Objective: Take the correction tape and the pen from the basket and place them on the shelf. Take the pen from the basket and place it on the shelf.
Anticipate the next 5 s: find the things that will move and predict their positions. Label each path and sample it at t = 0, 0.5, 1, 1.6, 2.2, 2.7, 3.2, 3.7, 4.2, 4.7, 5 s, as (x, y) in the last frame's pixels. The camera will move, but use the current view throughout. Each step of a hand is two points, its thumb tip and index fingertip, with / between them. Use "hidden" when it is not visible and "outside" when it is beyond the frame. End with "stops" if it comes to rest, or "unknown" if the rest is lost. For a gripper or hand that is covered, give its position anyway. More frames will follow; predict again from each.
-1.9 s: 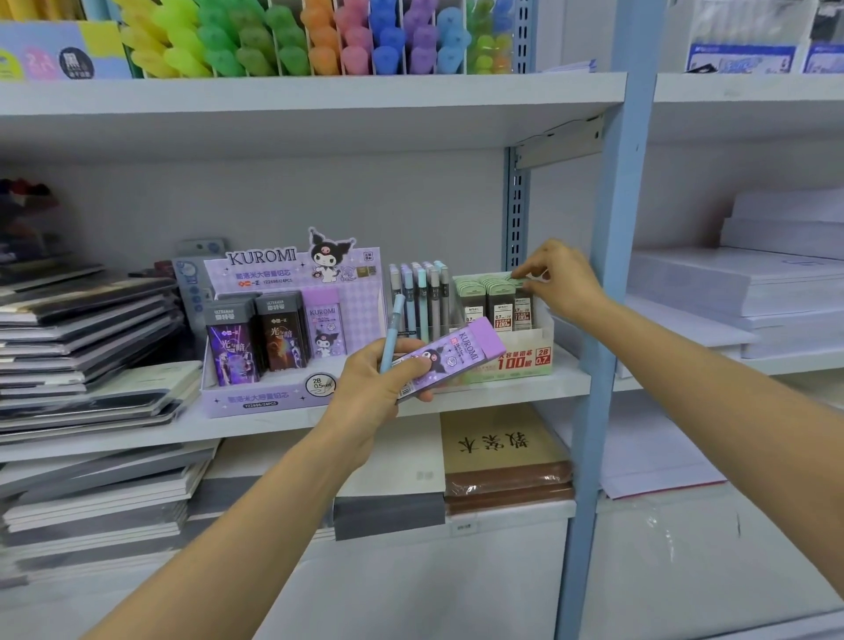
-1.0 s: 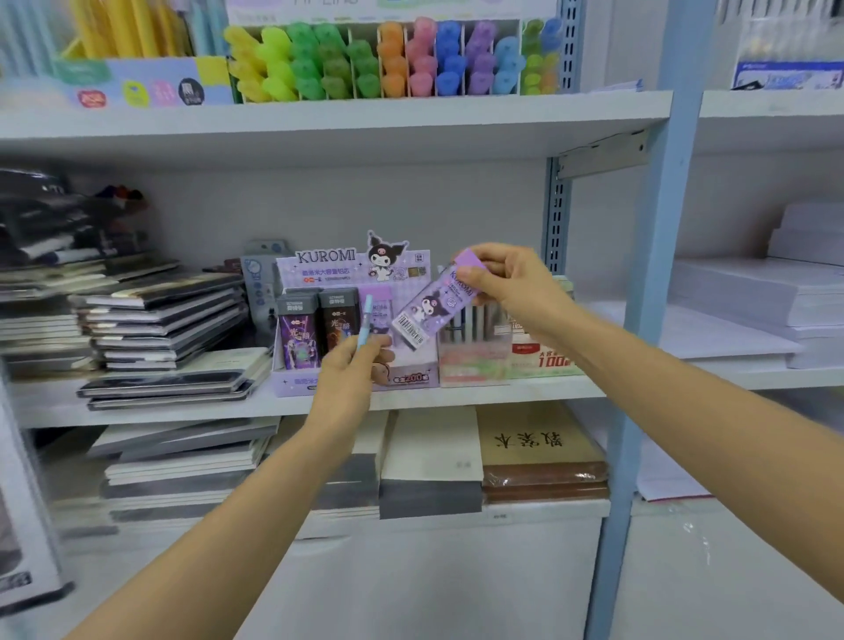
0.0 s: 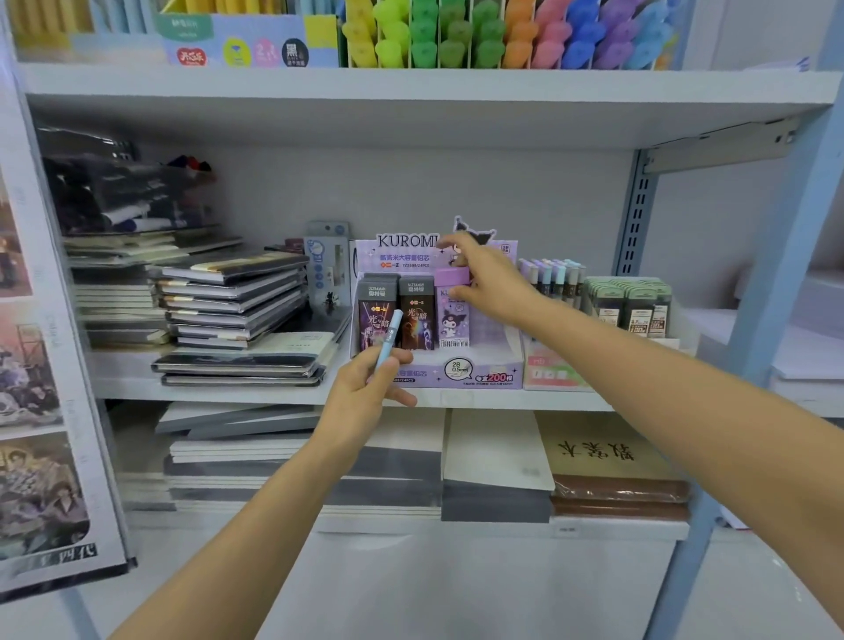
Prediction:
light blue pen: (388, 343) (404, 335) (583, 271) (589, 298) (583, 299) (577, 310) (592, 310) hidden hidden hidden hidden
left hand: (394, 354)/(413, 355) (410, 350)/(425, 349) (541, 349)/(539, 309) (552, 375)/(558, 312) (548, 375)/(558, 315) (549, 378)/(559, 318) (474, 526)/(494, 505) outside outside outside outside
right hand: (451, 292)/(438, 255) (444, 276)/(442, 266) (619, 218)/(612, 213) (598, 256)/(589, 249) (584, 258)/(579, 255) (575, 282)/(576, 271) (502, 462)/(504, 479) outside outside outside outside

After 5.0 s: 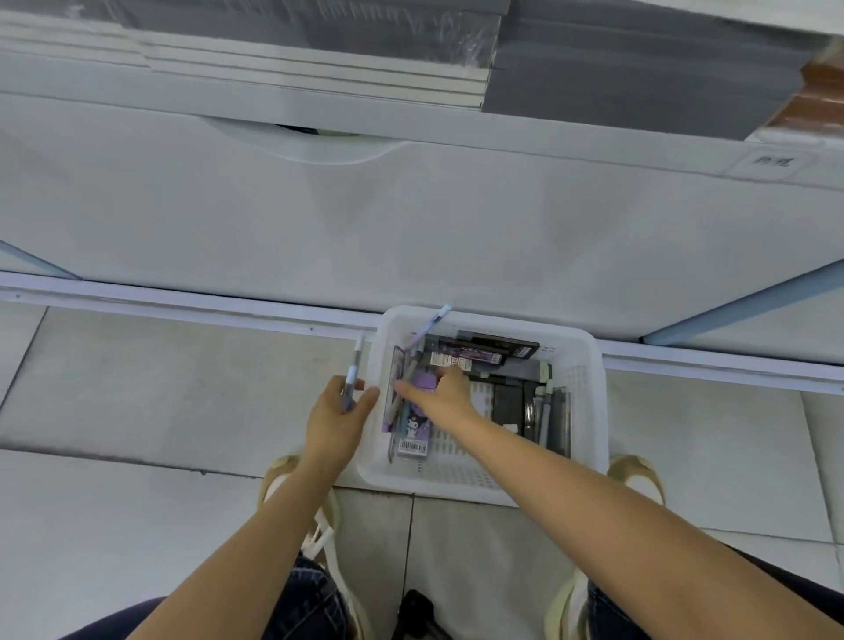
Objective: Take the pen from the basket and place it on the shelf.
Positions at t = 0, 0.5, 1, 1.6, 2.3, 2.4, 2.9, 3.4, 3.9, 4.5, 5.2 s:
purple Kuromi case: (418, 416) (416, 403) (441, 414) (505, 403) (501, 419) (483, 413) (457, 383) (422, 374) (437, 351) hidden hidden
gray pen with white cap: (352, 369) (353, 369) (353, 355) (377, 295) (428, 335) (422, 347) (411, 359) (381, 351) (385, 330) hidden hidden
pale periwinkle pen: (348, 391) (349, 389) (348, 379) (374, 321) (415, 367) (410, 374) (403, 379) (376, 373) (379, 355) hidden hidden
light blue pen: hidden (404, 414) (422, 386) (399, 363) (420, 389) (415, 395) (405, 398) (380, 399) (386, 381) hidden hidden
slim gray pen: hidden hidden (430, 386) (404, 353) (440, 346) (432, 357) (420, 362) (392, 359) (398, 335) hidden hidden
green-capped lead case: hidden (505, 370) (505, 370) (505, 370) (505, 370) (505, 370) (494, 383) (464, 388) (482, 333) hidden hidden
left hand: (372, 384)/(363, 392) (376, 385)/(368, 391) (372, 376)/(362, 374) (399, 301)/(409, 331) (480, 366)/(436, 391) (467, 373)/(437, 399) (450, 381)/(440, 393) (419, 370)/(412, 382) (431, 348)/(423, 376) unknown
right hand: (391, 383)/(424, 374) (395, 403)/(401, 394) (414, 397)/(413, 391) (469, 335)/(450, 329) (533, 342)/(523, 350) (527, 383)/(527, 369) (509, 408)/(520, 367) (484, 388)/(483, 385) (490, 316)/(488, 325) unknown

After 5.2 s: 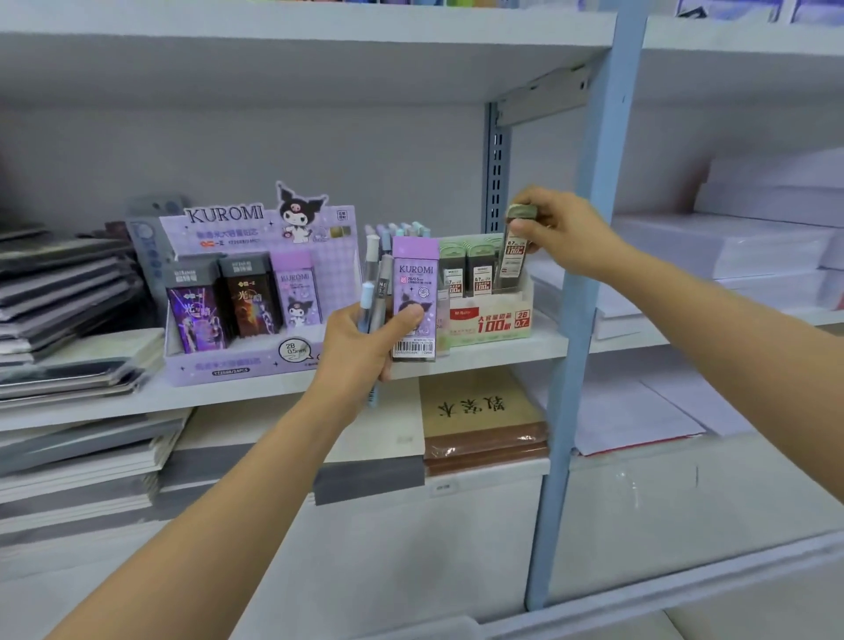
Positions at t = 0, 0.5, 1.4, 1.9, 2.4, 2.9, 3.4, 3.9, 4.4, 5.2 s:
purple Kuromi case: (414, 298) (413, 301) (349, 245) (292, 284) (288, 290) (273, 270) stops
gray pen with white cap: (369, 284) (370, 282) (244, 281) (172, 319) (181, 320) (213, 312) (258, 293) (303, 280) (292, 274) (300, 278)
pale periwinkle pen: (365, 317) (364, 314) (244, 315) (176, 348) (179, 350) (207, 342) (257, 329) (302, 319) stops
light blue pen: (377, 337) (377, 338) (263, 348) (199, 373) (210, 364) (240, 355) (327, 302) (406, 226) (392, 254) hidden
slim gray pen: (381, 301) (381, 299) (261, 303) (192, 339) (200, 340) (232, 333) (279, 334) (321, 316) (326, 322) (334, 327)
green-capped lead case: (514, 248) (507, 261) (504, 265) stops
left hand: (419, 304)/(416, 328) (419, 309)/(402, 328) (277, 323)/(303, 304) (215, 336)/(216, 329) (226, 330)/(250, 331) (256, 317)/(285, 329) (305, 305)/(330, 314) (334, 290)/(355, 304) (337, 293)/(347, 295) (354, 294)/(360, 291)
right hand: (514, 223)/(508, 219) (503, 242)/(496, 245) (354, 219)/(352, 197) (289, 261)/(281, 236) (288, 272)/(279, 248) (247, 292)/(247, 301) (348, 249)/(335, 231) (433, 180)/(427, 162) (399, 224)/(390, 212) (357, 256)/(352, 251)

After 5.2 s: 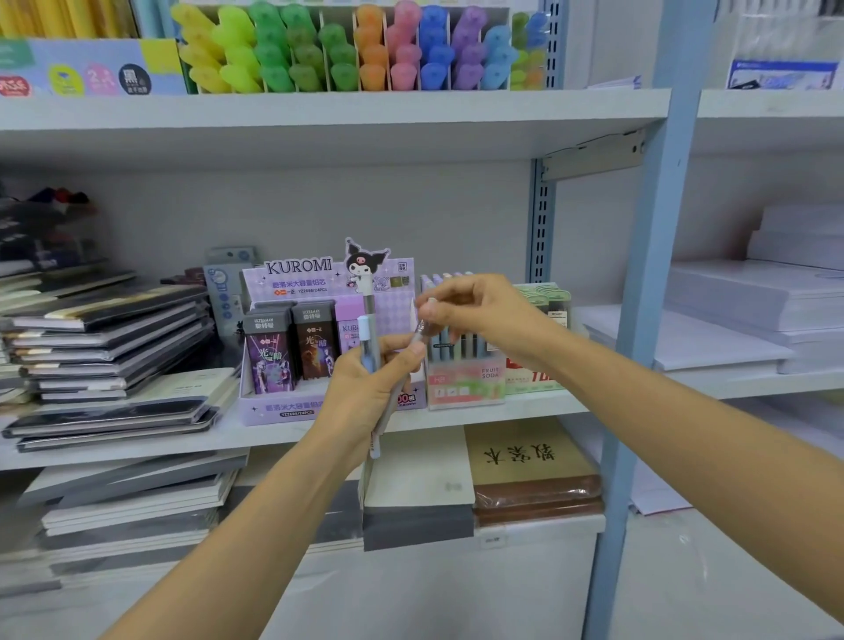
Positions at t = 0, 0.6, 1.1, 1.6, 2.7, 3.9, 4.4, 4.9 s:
gray pen with white cap: (371, 330) (367, 328) (389, 332) (397, 345) (472, 306) hidden hidden hidden
pale periwinkle pen: (368, 363) (375, 389) (375, 395) (377, 400) (393, 393) (417, 397) (500, 279) (479, 318)
slim gray pen: (400, 376) (482, 271) (459, 308) (451, 324) hidden hidden hidden hidden
left hand: (421, 346)/(423, 342) (390, 341)/(398, 353) (401, 347)/(394, 366) (406, 354)/(395, 371) (397, 351)/(414, 358) (443, 366)/(429, 344) (449, 392)/(440, 325) (446, 395)/(441, 327)
right hand: (424, 310)/(417, 304) (510, 228)/(499, 218) (462, 275)/(449, 277) (440, 286)/(441, 281) (486, 271)/(475, 255) (432, 332)/(433, 323) (525, 239)/(519, 225) (476, 282)/(476, 263)

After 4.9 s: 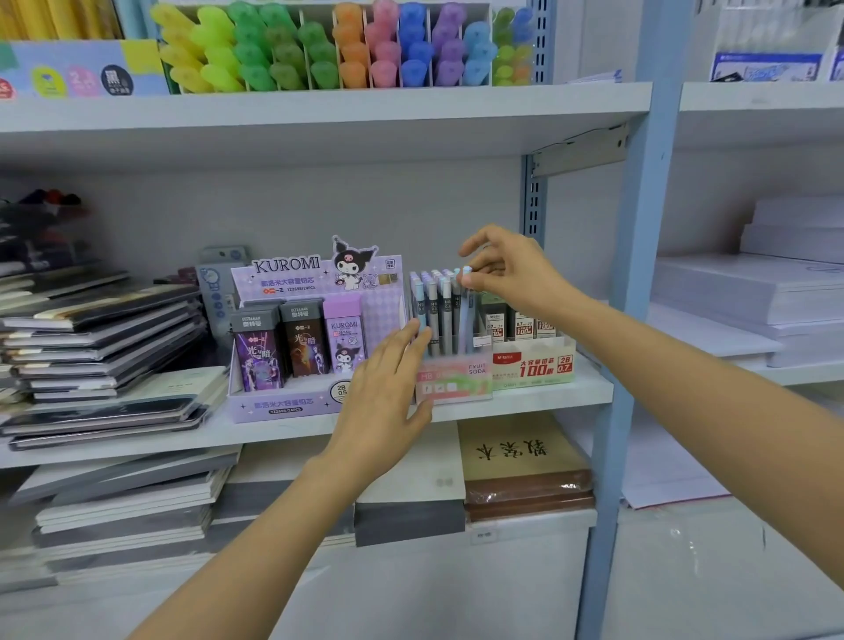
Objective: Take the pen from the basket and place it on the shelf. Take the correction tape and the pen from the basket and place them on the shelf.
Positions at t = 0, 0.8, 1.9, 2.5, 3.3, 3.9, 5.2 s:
green-capped lead case: hidden hidden hidden hidden hidden outside (397, 466)
black case with orange artwork: hidden outside outside outside outside outside (456, 440)
glossy black case: hidden hidden hidden outside outside outside (379, 495)
left hand: (432, 391)/(427, 324) (343, 637)/(358, 617) outside outside outside outside (417, 464)/(410, 456)
right hand: (462, 278)/(462, 259) (385, 581)/(380, 580) outside outside outside outside (456, 400)/(459, 402)

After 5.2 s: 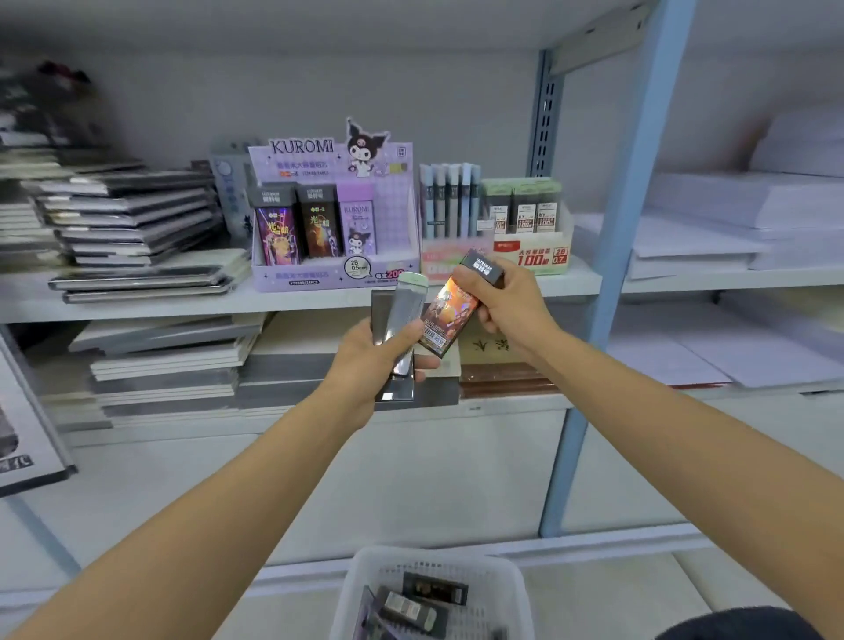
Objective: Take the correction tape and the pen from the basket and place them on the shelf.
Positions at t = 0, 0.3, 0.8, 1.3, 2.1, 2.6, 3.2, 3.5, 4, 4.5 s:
green-capped lead case: (404, 323) (391, 267) (280, 238) (258, 252) (267, 248) (366, 217) (559, 161) (564, 182) (549, 206) hidden
black case with orange artwork: (456, 305) (447, 233) (360, 184) (320, 215) (315, 221) (320, 210) stops
glossy black case: (388, 346) (376, 290) (264, 258) (242, 269) (244, 262) (331, 250) (458, 240) (454, 234) (457, 235) (467, 239)
left hand: (422, 319)/(415, 318) (409, 262)/(400, 255) (294, 237)/(286, 233) (270, 249)/(262, 240) (282, 250)/(271, 236) (355, 217)/(367, 232) (485, 226)/(481, 224) (480, 219)/(477, 216) (482, 226)/(477, 220) (496, 228)/(486, 224)
right hand: (458, 271)/(461, 277) (466, 208)/(463, 200) (380, 162)/(380, 156) (325, 187)/(322, 181) (321, 190)/(319, 174) (374, 175)/(369, 175) (571, 134)/(566, 115) (573, 158)/(563, 149) (552, 189)/(546, 173) (484, 175)/(475, 165)

